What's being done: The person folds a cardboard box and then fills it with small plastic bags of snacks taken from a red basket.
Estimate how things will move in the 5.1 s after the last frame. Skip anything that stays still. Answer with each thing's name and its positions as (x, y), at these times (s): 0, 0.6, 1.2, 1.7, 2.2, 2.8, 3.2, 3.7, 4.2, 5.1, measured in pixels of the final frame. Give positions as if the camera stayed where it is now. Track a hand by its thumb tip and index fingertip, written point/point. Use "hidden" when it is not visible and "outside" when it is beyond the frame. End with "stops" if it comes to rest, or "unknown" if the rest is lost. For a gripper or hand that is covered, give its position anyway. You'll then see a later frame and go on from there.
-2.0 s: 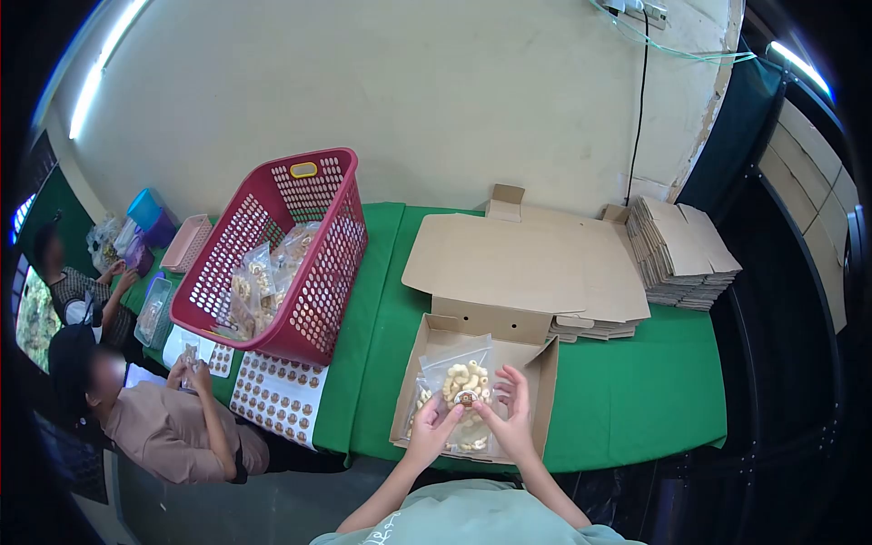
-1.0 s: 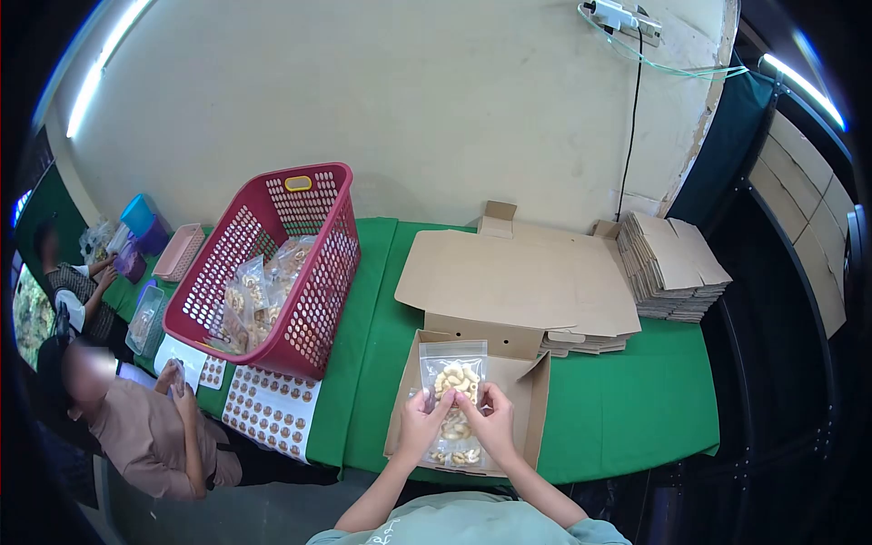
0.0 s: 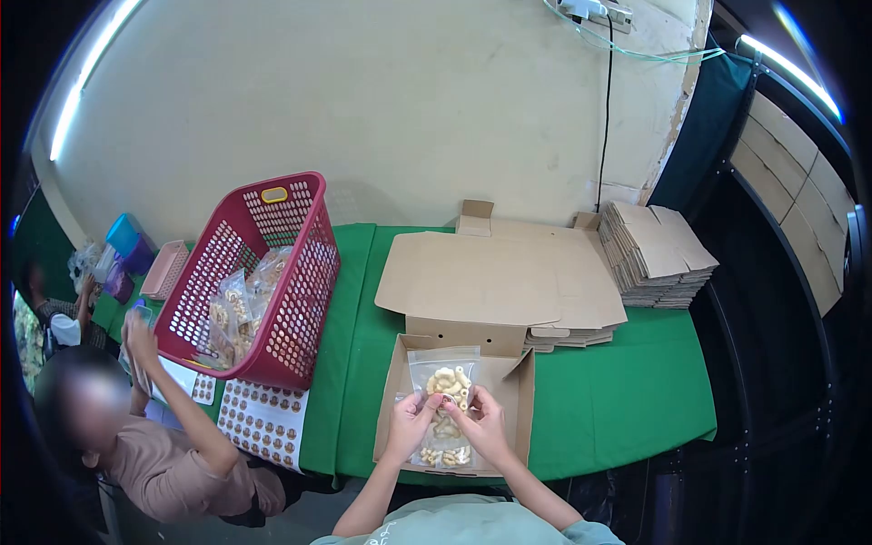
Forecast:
clear zip bag of cashews: (446, 390) (460, 412) (447, 412) (440, 413) (440, 401) (450, 420) (447, 425) (451, 429) (463, 407) (495, 412)
left hand: (438, 396)/(442, 396) (438, 378)/(445, 380) (435, 380)/(438, 378) (423, 385)/(421, 382) (423, 384)/(418, 372) (453, 416)/(452, 399) (441, 403)/(442, 394) (438, 394)/(440, 389) (439, 378)/(447, 378) (471, 420)/(460, 395)
right hand: (447, 406)/(460, 399) (468, 381)/(468, 374) (449, 381)/(451, 381) (457, 391)/(464, 389) (474, 394)/(476, 395) (463, 396)/(473, 370) (456, 402)/(455, 397) (466, 395)/(467, 394) (493, 386)/(493, 386) (495, 418)/(496, 412)

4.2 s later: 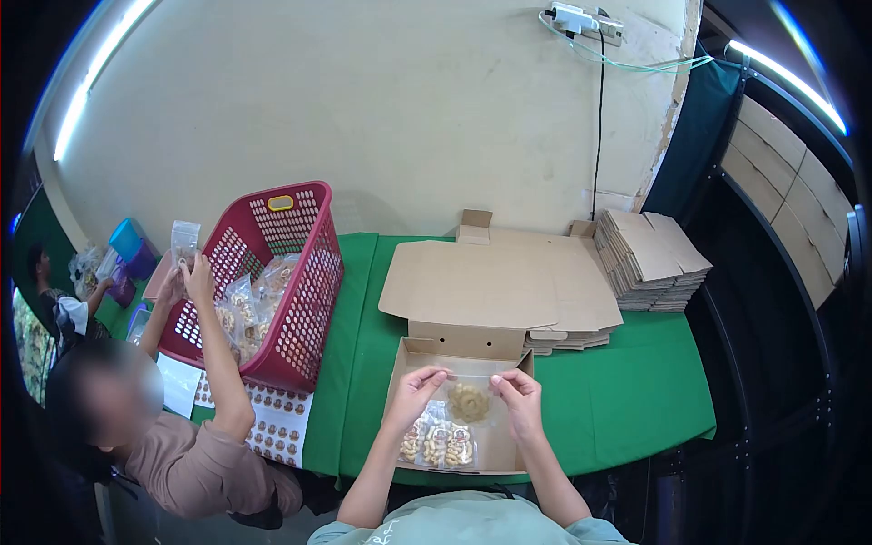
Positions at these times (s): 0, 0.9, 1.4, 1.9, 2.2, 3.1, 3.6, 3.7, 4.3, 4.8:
clear zip bag of cashews: (467, 399) (493, 410) (477, 436) (475, 435) (469, 437) (476, 447) stops
clear zip bag of cashews: hidden hidden hidden hidden hidden (277, 307) (277, 307) (273, 308) (222, 278) (295, 333)
left hand: (443, 372)/(451, 373) (473, 418)/(463, 394) (456, 458)/(458, 419) (447, 457)/(441, 421) (434, 436)/(423, 410) (192, 339)/(188, 332) (204, 334)/(200, 323) (204, 334)/(199, 326) (204, 334)/(201, 328) (219, 339)/(222, 326)
right hand: (495, 379)/(495, 379) (497, 416)/(497, 410) (482, 446)/(506, 423) (474, 457)/(478, 429) (467, 429)/(477, 409) (264, 284)/(255, 288) (229, 302)/(231, 293) (251, 309)/(252, 298) (202, 251)/(206, 252) (265, 285)/(269, 285)

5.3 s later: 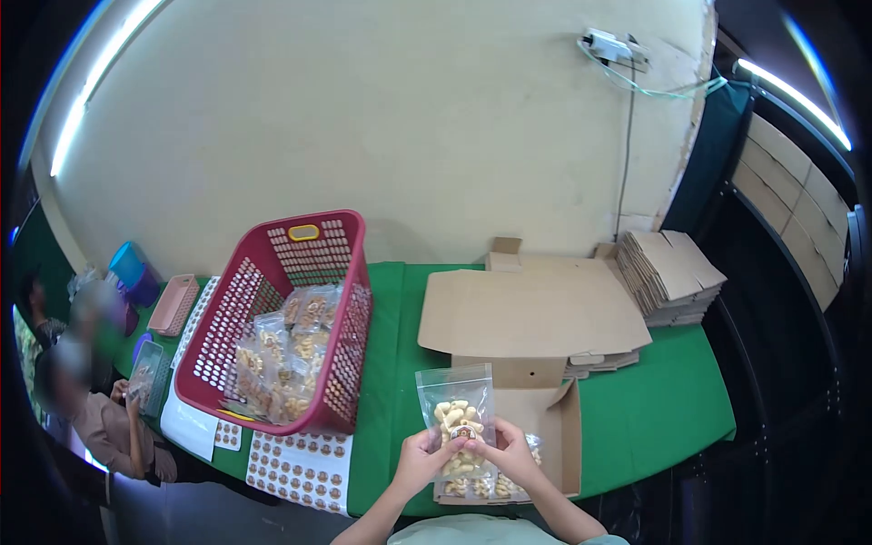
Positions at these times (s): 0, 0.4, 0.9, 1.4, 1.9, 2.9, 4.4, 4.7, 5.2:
clear zip bag of cashews: (458, 420) (505, 421) (504, 412) (508, 419) (501, 420) (485, 435) (446, 442) (456, 432) (482, 431)
left hand: (462, 441)/(461, 432) (509, 444)/(512, 438) (521, 424)/(515, 418) (517, 437)/(513, 437) (510, 434)/(501, 442) (493, 460)/(486, 456) (438, 460)/(443, 462) (447, 448)/(444, 444) (470, 440)/(466, 434)
right hand: (467, 445)/(469, 425) (526, 439)/(525, 438) (523, 426)/(523, 421) (527, 431)/(524, 430) (512, 435)/(511, 438) (500, 443)/(497, 441) (449, 457)/(445, 446) (458, 446)/(454, 435) (483, 440)/(484, 436)

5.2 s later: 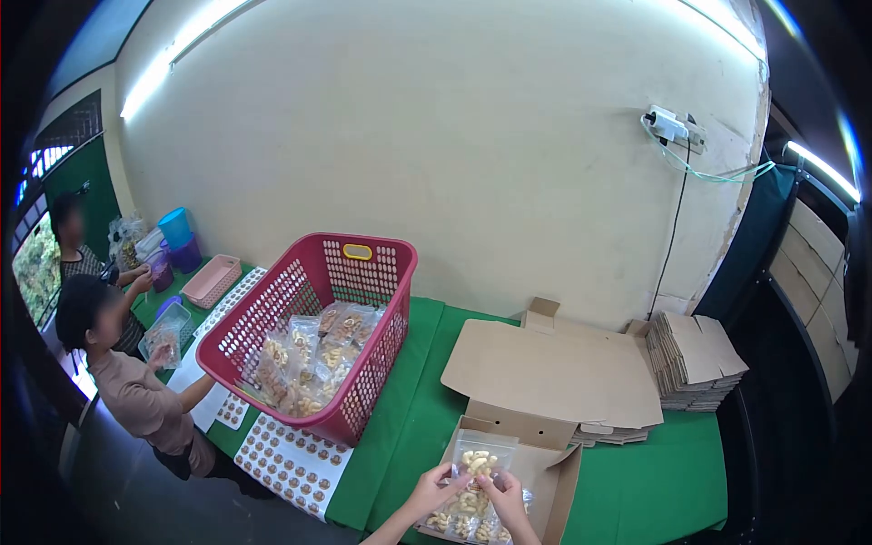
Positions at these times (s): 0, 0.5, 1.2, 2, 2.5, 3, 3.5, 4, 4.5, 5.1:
clear zip bag of cashews: (480, 473) (493, 500) (510, 494) (488, 498) (495, 476) (502, 494) (509, 491) (497, 464) (493, 447) (502, 441)
left hand: (467, 476)/(465, 470) (488, 470)/(490, 468) (490, 476)/(486, 470) (471, 475)/(468, 464) (501, 483)/(499, 457) (504, 482)/(506, 479) (505, 476)/(500, 471) (474, 447)/(470, 443) (497, 483)/(485, 442) (484, 461)/(489, 459)
right hand: (479, 479)/(481, 476) (501, 469)/(501, 465) (522, 479)/(525, 474) (519, 487)/(522, 484) (496, 483)/(505, 471) (512, 490)/(513, 480) (522, 479)/(524, 477) (519, 456)/(521, 455) (521, 451)/(521, 448) (508, 482)/(504, 485)

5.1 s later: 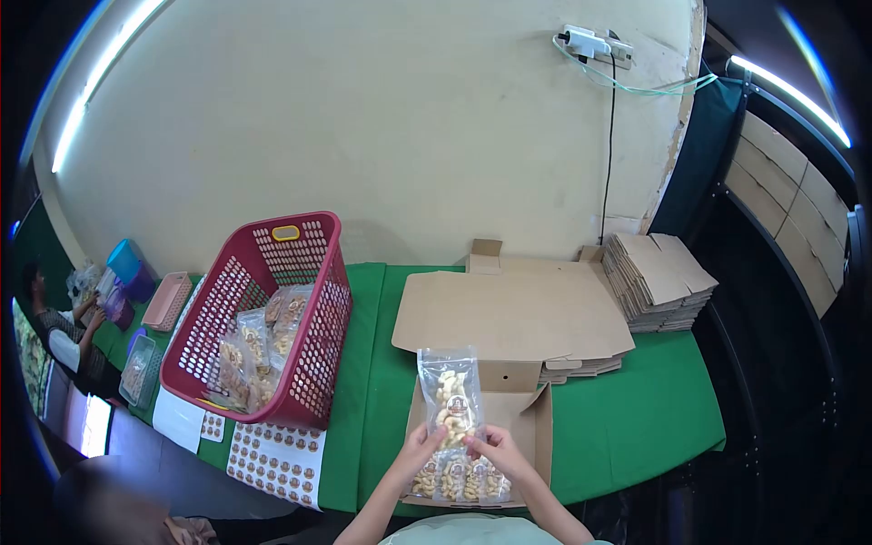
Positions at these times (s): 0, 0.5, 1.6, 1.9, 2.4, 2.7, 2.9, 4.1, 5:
clear zip bag of cashews: (451, 398) (472, 434) (509, 474) (510, 472) (512, 474) (510, 472) (512, 470) (514, 478) (514, 478)
clear zip bag of cashews: hidden hidden hidden hidden hidden hidden hidden (257, 374) (295, 381)
left hand: (436, 422)/(443, 418) (473, 447)/(473, 462) (488, 495)/(496, 459) (490, 494)/(492, 456) (448, 484)/(442, 452) (447, 484)/(443, 454) (444, 482)/(441, 458) (263, 417)/(258, 407) (271, 414)/(268, 407)
right hand: (466, 441)/(466, 444) (495, 440)/(489, 456) (514, 469)/(521, 445) (504, 475)/(514, 451) (516, 480)/(523, 465) (508, 474)/(515, 460) (508, 473)/(515, 461) (330, 407)/(330, 402) (297, 377)/(299, 370)

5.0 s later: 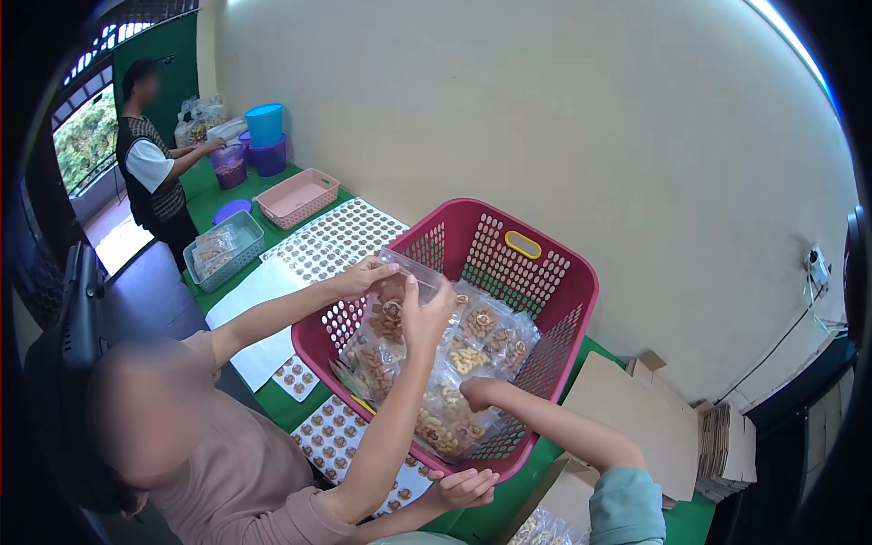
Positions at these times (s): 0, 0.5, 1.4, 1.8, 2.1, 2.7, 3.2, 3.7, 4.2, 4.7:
clear zip bag of cashews: (451, 402) (595, 414) (621, 533) (623, 530) (628, 534) (633, 534) (639, 536) (642, 524) (636, 531) (638, 535)
left hand: (489, 480)/(492, 472) (488, 483)/(488, 477) outside/(623, 537) (637, 543)/(632, 529) outside/(637, 531) outside/(646, 535) outside/(649, 541) (656, 539)/(653, 525) outside/(643, 537) (656, 544)/outside
right hand: (473, 412)/(475, 402) (659, 409)/(651, 409) (662, 532)/(675, 513) (647, 540)/(641, 532) (651, 544)/(647, 538) outside/(647, 539) outside (663, 534)/(663, 520) (662, 535)/(654, 531) (662, 544)/(659, 533)

